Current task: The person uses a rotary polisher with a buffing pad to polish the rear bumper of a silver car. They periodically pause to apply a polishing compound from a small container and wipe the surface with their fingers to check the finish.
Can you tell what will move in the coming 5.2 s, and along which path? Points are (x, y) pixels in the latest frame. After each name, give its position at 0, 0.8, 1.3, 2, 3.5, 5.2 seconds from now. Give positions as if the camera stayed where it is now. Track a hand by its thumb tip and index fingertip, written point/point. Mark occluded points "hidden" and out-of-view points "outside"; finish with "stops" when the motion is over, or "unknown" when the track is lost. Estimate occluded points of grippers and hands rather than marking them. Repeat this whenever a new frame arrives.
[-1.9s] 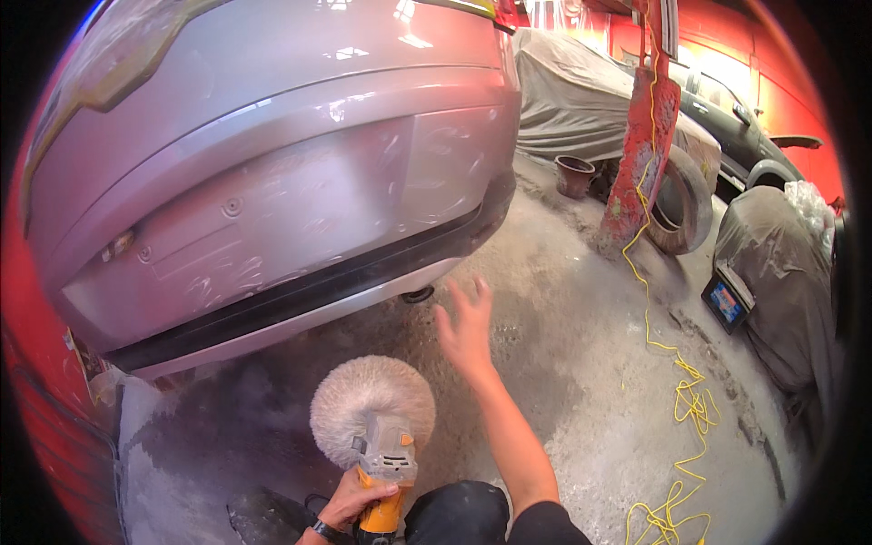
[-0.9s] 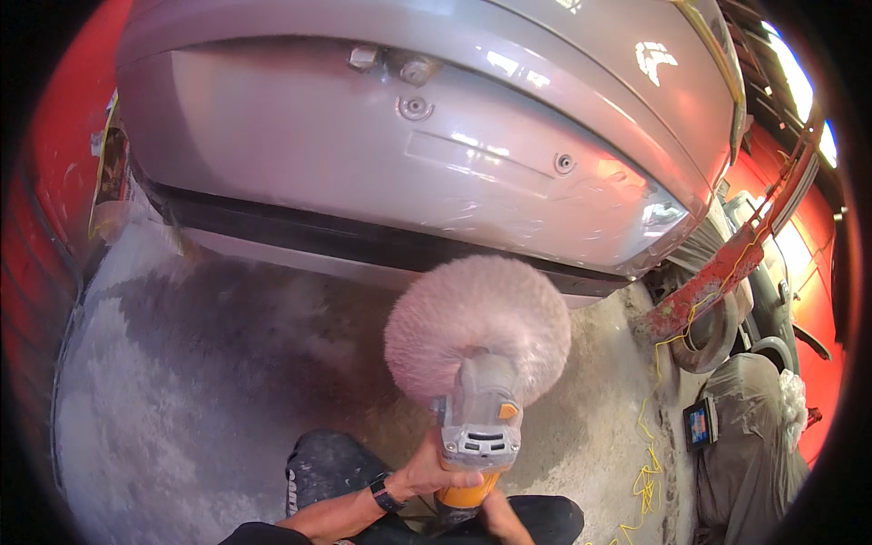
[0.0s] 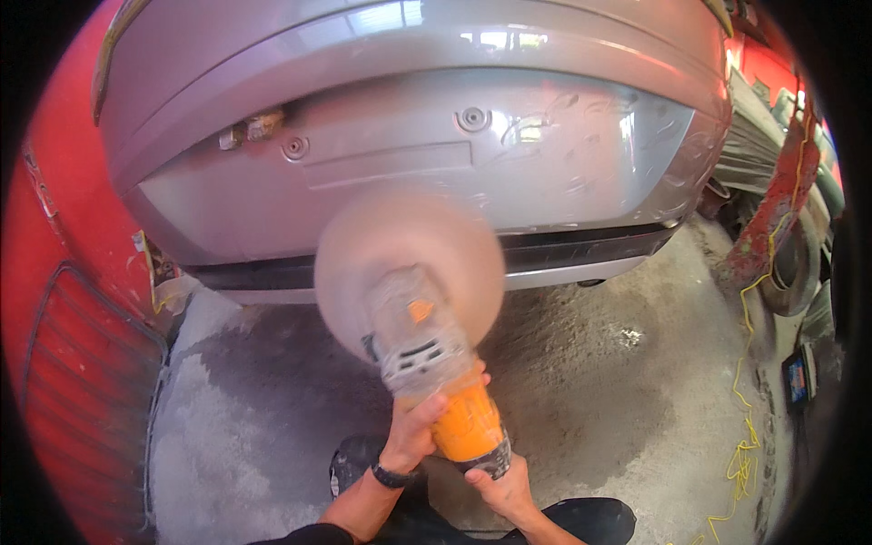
orange rotary polisher with wool buffing pad: (420, 341) (338, 336) (586, 298) (313, 321) (558, 300) (415, 344)
left hand: (444, 398)/(461, 351) (359, 393)/(394, 340) (612, 359)/(601, 318) (315, 372)/(362, 327) (589, 367)/(582, 334) (467, 401)/(458, 355)
right hand: (466, 471)/(475, 453) (414, 472)/(431, 445) (561, 450)/(542, 440) (388, 463)/(409, 437) (553, 450)/(536, 443) (463, 468)/(459, 445)

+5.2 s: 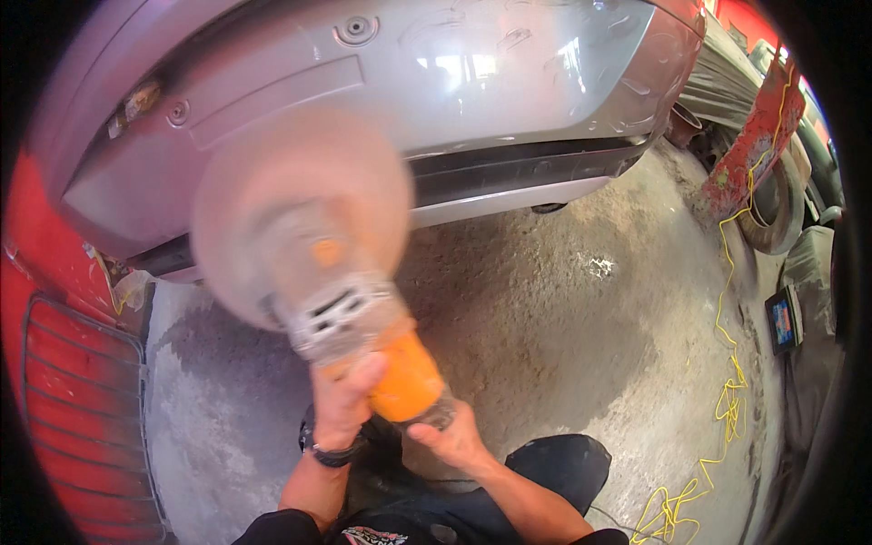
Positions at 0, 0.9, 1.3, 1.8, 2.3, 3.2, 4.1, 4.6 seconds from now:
orange rotary polisher with wool buffing pad: (338, 293) (557, 200) (377, 270) (569, 222) (251, 305) (460, 251) (511, 251) (289, 294)
left hand: (390, 356)/(384, 300) (606, 280)/(589, 235) (434, 335)/(436, 274) (614, 297)/(592, 246) (266, 360)/(293, 301) (493, 332)/(476, 278) (551, 320)/(528, 273) (323, 356)/(321, 296)
right hand: (413, 426)/(413, 397) (567, 389)/(549, 370) (476, 415)/(486, 387) (561, 394)/(527, 383) (359, 424)/(375, 390) (476, 410)/(468, 378) (504, 398)/(479, 380) (364, 413)/(369, 377)

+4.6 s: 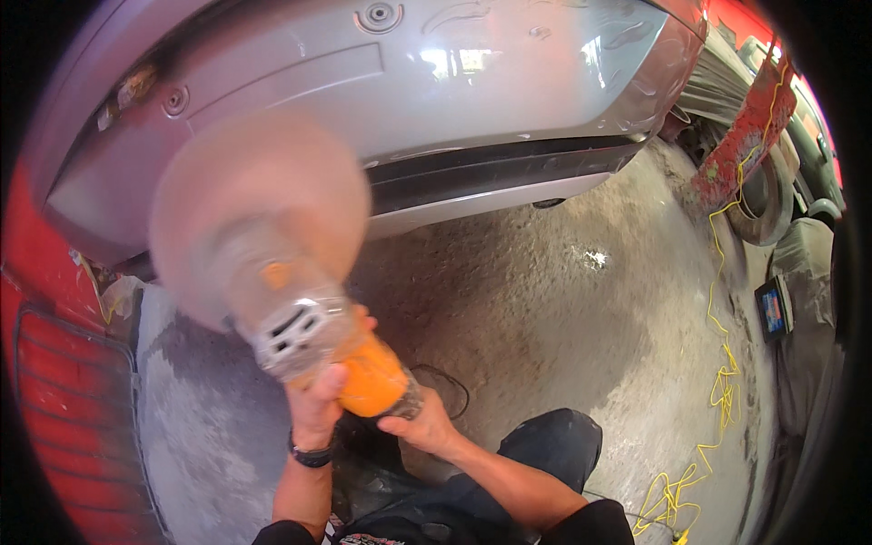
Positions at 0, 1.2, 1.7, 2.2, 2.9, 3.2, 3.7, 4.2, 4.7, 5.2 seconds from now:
orange rotary polisher with wool buffing pad: (296, 302) (324, 291) (319, 287) (574, 217) (331, 272) (471, 261) (395, 250) (353, 268) (563, 210) (625, 143)
left hand: (341, 368)/(331, 303) (374, 361)/(365, 293) (362, 355)/(368, 286) (627, 286)/(593, 227) (367, 338)/(347, 284) (487, 339)/(455, 283) (416, 349)/(383, 279) (389, 330)/(376, 273) (607, 279)/(569, 222) (693, 217)/(665, 165)
right hand: (379, 422)/(377, 384) (403, 417)/(403, 377) (409, 417)/(416, 379) (568, 378)/(533, 368) (424, 394)/(430, 360) (488, 412)/(496, 364) (450, 402)/(462, 355) (452, 388)/(455, 348) (572, 363)/(550, 335) (656, 337)/(619, 336)

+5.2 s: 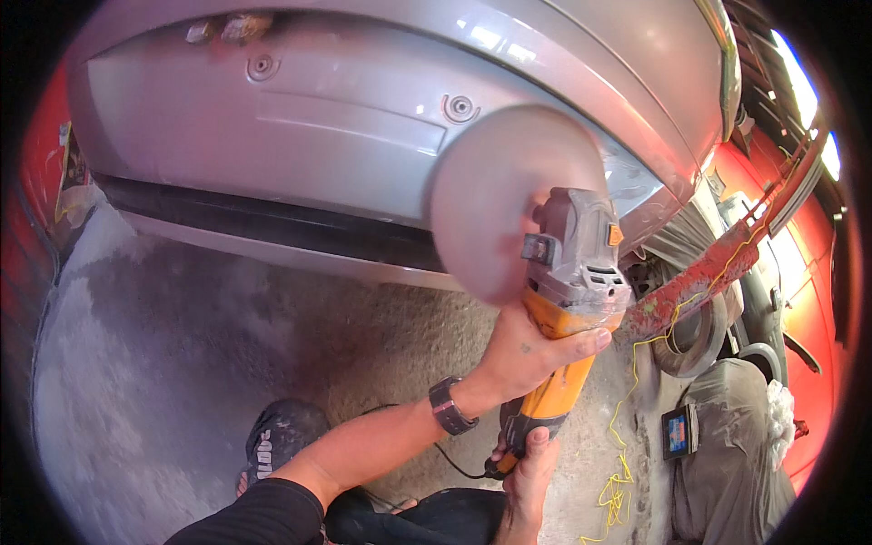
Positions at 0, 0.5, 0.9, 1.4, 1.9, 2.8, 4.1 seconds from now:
orange rotary polisher with wool buffing pad: (565, 272) (562, 280) (549, 286) (566, 273) (580, 267) (599, 270) (547, 302)
left hand: (600, 347)/(592, 300) (607, 346)/(601, 309) (598, 350)/(588, 320) (615, 339)/(608, 313) (632, 324)/(621, 299) (652, 316)/(637, 298) (595, 346)/(578, 325)
right hand: (543, 435)/(511, 428) (548, 436)/(515, 432) (539, 439)/(503, 436) (564, 440)/(525, 443) (584, 431)/(536, 433) (601, 439)/(556, 439) (557, 450)/(527, 451)

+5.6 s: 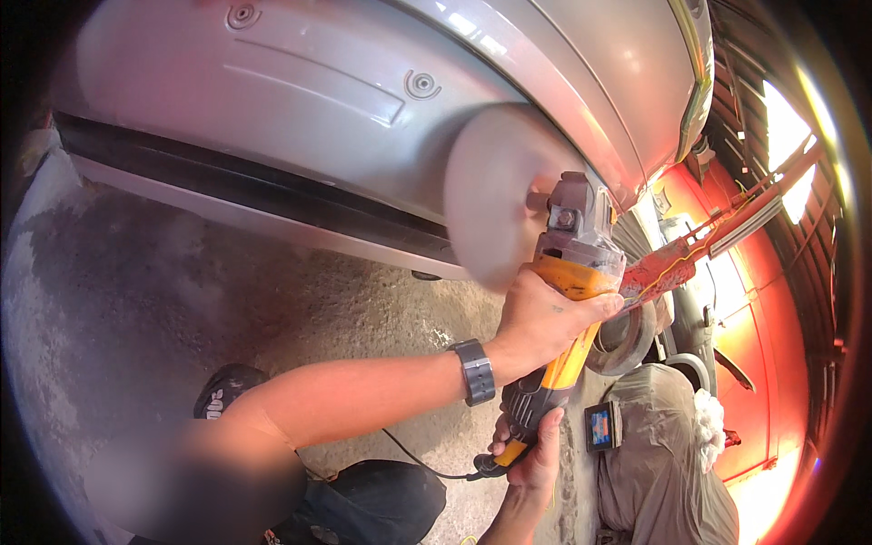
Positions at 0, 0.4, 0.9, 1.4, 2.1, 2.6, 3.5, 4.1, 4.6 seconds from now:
orange rotary polisher with wool buffing pad: (565, 245) (551, 247) (533, 243) (516, 269) (574, 279) (584, 279) (513, 237) (551, 257) (536, 253)
left hand: (614, 299)/(602, 284) (604, 300)/(593, 290) (585, 300)/(572, 283) (564, 318)/(554, 303) (609, 321)/(599, 310) (615, 321)/(605, 316) (572, 288)/(554, 267) (595, 304)/(580, 290) (578, 303)/(563, 285)
right hand: (564, 411)/(512, 399) (551, 413)/(505, 408) (532, 413)/(492, 415) (519, 429)/(490, 434) (558, 426)/(528, 428) (562, 425)/(530, 432) (522, 407)/(479, 404) (536, 413)/(499, 416) (519, 410)/(478, 409)

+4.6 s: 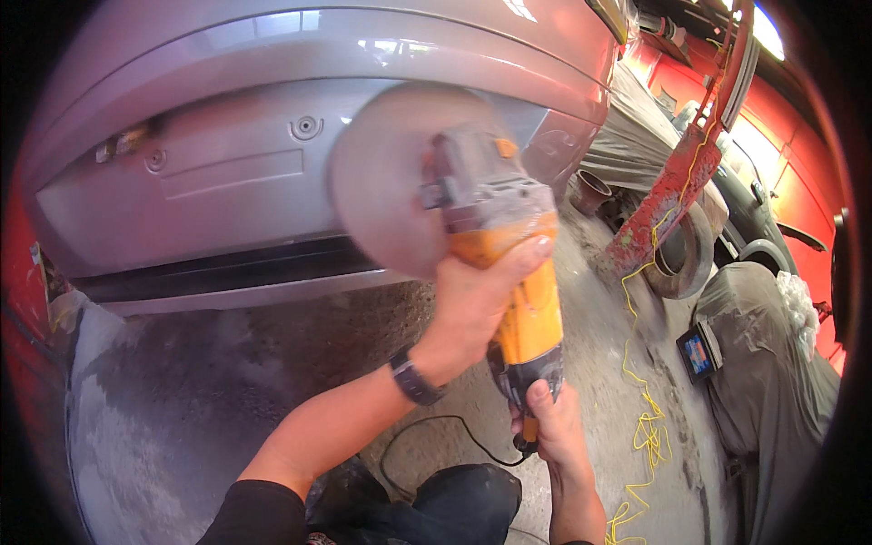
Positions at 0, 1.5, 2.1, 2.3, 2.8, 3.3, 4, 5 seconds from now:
orange rotary polisher with wool buffing pad: (486, 211) (497, 273) (506, 266) (537, 234) (539, 218) (542, 219) (543, 238) (458, 238)
left hand: (543, 242)/(533, 231) (549, 307)/(538, 290) (564, 295)/(554, 277) (590, 273)/(582, 256) (597, 253)/(592, 242) (598, 243)/(598, 240) (589, 263)/(586, 258) (513, 283)/(496, 253)
right hand: (539, 383)/(513, 392) (535, 406)/(514, 414) (552, 404)/(527, 409) (573, 389)/(546, 394) (596, 388)/(570, 397) (605, 391)/(578, 402) (594, 401)/(580, 415) (489, 390)/(459, 395)

